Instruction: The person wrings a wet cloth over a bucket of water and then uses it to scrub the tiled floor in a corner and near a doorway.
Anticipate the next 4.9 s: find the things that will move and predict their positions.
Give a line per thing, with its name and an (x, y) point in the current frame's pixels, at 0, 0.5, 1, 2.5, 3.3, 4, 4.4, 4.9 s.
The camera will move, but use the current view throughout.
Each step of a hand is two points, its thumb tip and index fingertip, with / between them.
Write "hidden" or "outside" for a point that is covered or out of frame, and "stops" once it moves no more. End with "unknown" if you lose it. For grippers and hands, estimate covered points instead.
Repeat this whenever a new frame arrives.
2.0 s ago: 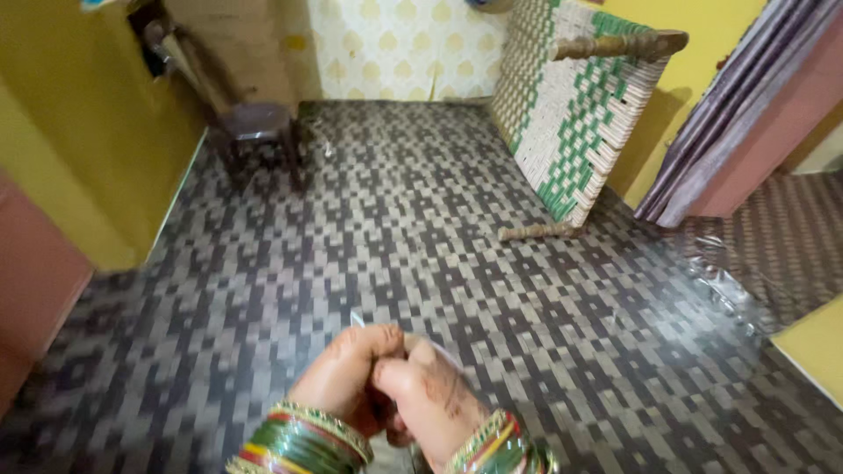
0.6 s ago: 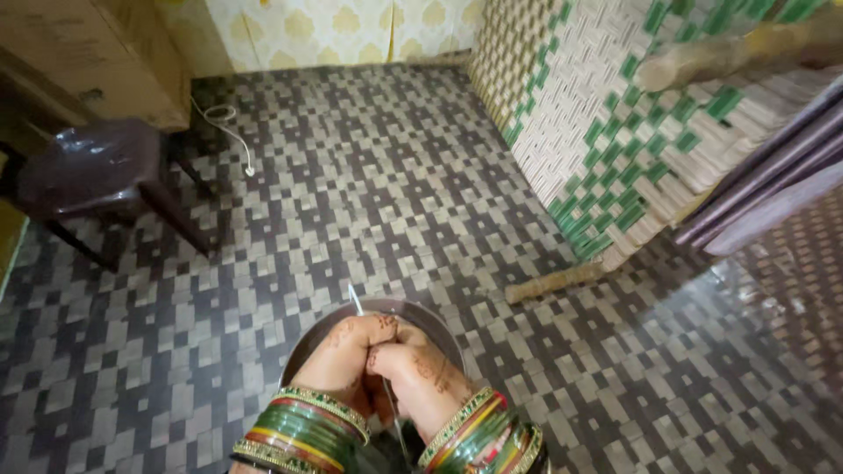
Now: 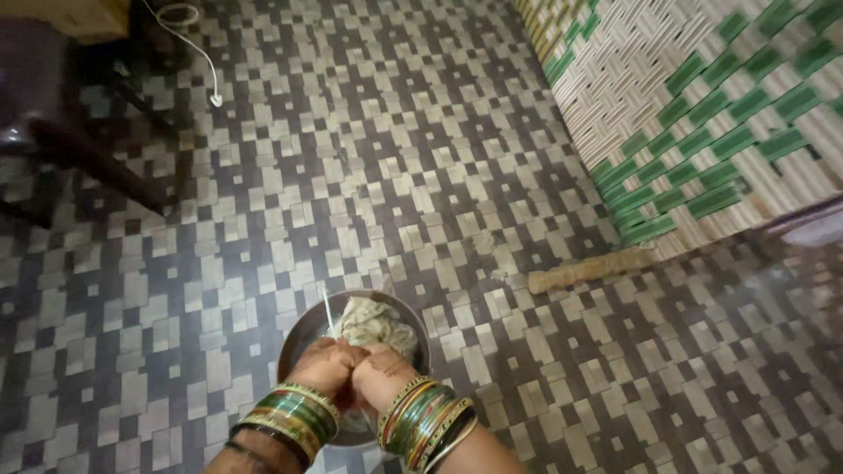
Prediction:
dark brown bucket: (353, 366) (368, 339) (370, 347) hidden hidden hidden hidden hidden
left hand: (360, 349)/(363, 356) (382, 338)/(382, 345) (381, 353)/(377, 355) (168, 284)/(95, 165) unknown
right hand: (351, 361)/(338, 355) (367, 343)/(361, 335) (370, 361)/(365, 350) (179, 244)/(72, 116) unknown

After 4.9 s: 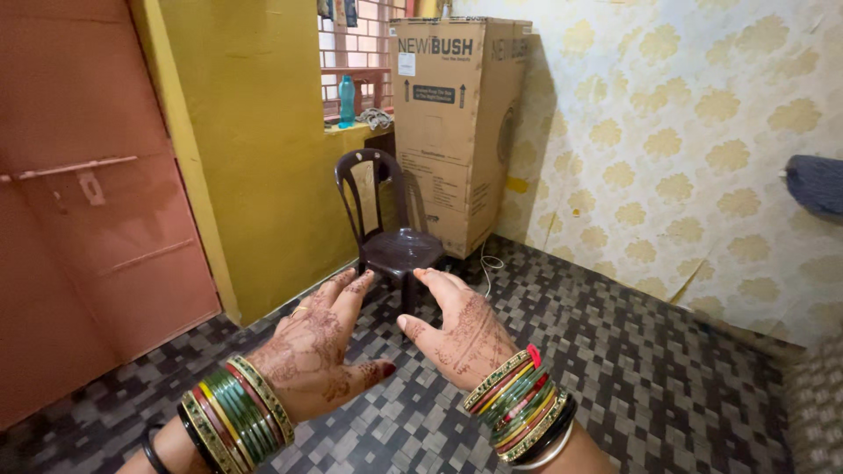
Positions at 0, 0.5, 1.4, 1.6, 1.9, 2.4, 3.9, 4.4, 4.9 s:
left hand: (389, 370)/(366, 269) (358, 466)/(306, 322) outside outside unknown
right hand: (402, 321)/(421, 267) (372, 390)/(386, 306) outside outside unknown

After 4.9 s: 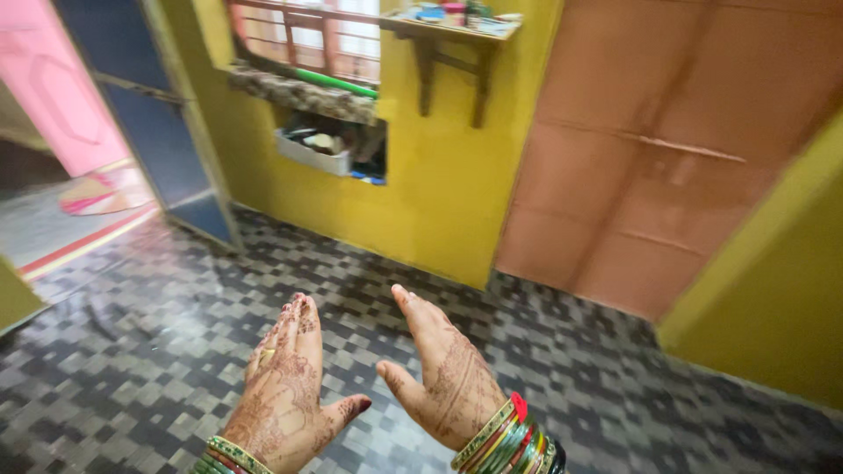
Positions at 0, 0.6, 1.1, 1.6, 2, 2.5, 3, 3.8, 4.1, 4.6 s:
blue door with metal frame: (151, 118) (151, 118) (151, 118) (151, 118) (151, 118) (151, 118) (115, 21) outside outside outside
left hand: (363, 403)/(306, 295) (280, 250)/(208, 193) (197, 176)/(140, 125) (163, 130)/(115, 89) (130, 108)/(84, 71) (87, 87)/(52, 46) (118, 74)/(99, 34) (69, 48)/(43, 36) outside outside
right hand: (383, 369)/(401, 285) (294, 208)/(289, 162) (198, 136)/(200, 100) (155, 87)/(159, 57) (122, 59)/(124, 35) (85, 42)/(96, 21) (122, 11)/(148, 2) outside (33, 23)/(25, 14) (78, 55)/(60, 46)

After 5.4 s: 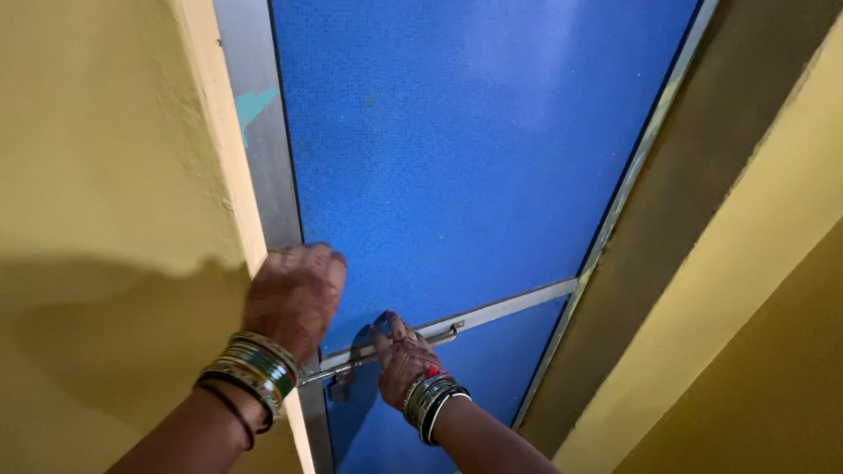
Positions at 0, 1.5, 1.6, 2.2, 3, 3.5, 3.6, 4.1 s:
blue door with metal frame: (448, 224) (443, 218) (446, 219) (440, 216) (425, 208) stops
left hand: (319, 279)/(318, 275) (311, 311)/(306, 264) (303, 312)/(305, 261) (295, 326)/(303, 283) (304, 312)/(309, 281) (304, 325)/(295, 320) (305, 327)/(296, 321) (328, 392)/(323, 306)
right hand: (388, 375)/(376, 327) (380, 413)/(398, 372) (368, 415)/(377, 379) (333, 412)/(340, 378) (319, 403)/(317, 404) (306, 430)/(306, 398) (301, 448)/(314, 405) (324, 440)/(332, 386)

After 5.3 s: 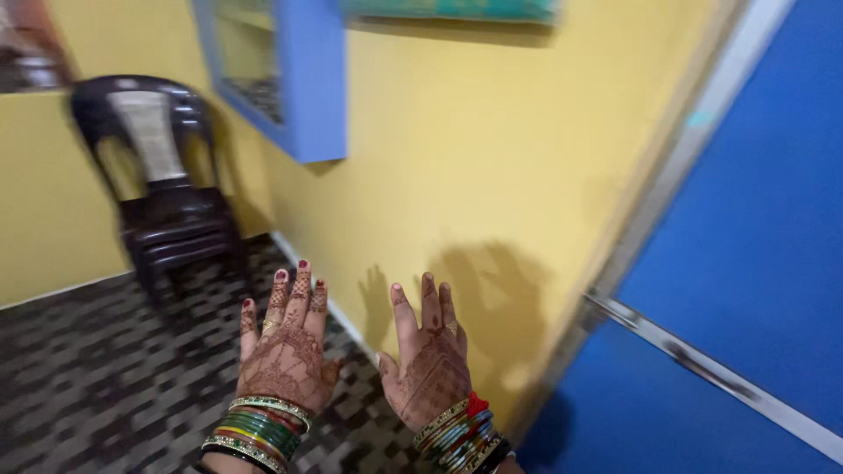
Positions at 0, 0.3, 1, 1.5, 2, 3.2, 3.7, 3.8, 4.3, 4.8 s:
left hand: (334, 367)/(317, 280) (209, 336)/(177, 255) outside outside outside unknown
right hand: (383, 364)/(398, 282) (255, 321)/(264, 242) outside outside outside unknown

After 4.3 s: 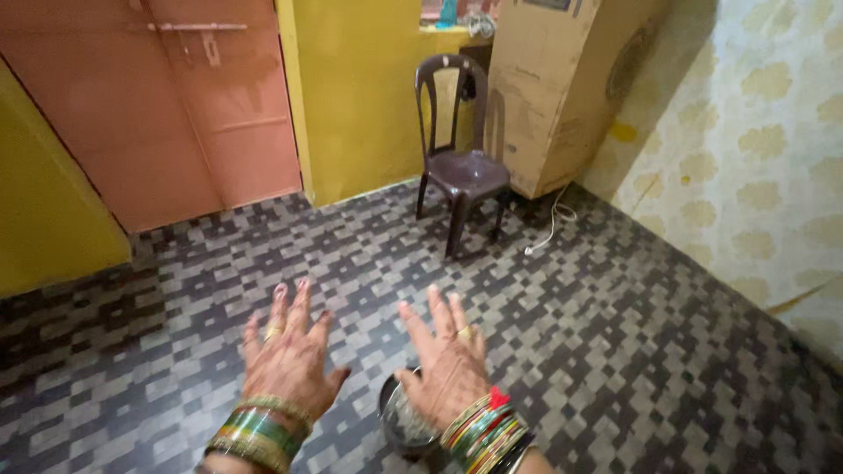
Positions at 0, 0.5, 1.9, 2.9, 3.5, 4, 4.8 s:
beige cleaning cloth: (410, 417) (410, 417) (416, 402) (413, 392) (415, 394) (413, 388) (409, 401)
left hand: (347, 373)/(326, 312) (393, 368)/(372, 313) (397, 413)/(390, 385) (412, 430)/(408, 412) (402, 426)/(406, 383) (417, 420)/(389, 379) (407, 400)/(395, 387)
right hand: (398, 376)/(402, 301) (434, 355)/(439, 293) (410, 422)/(417, 397) (421, 413)/(419, 393) (415, 387)/(420, 384) (414, 374)/(415, 366) (419, 407)/(414, 387)

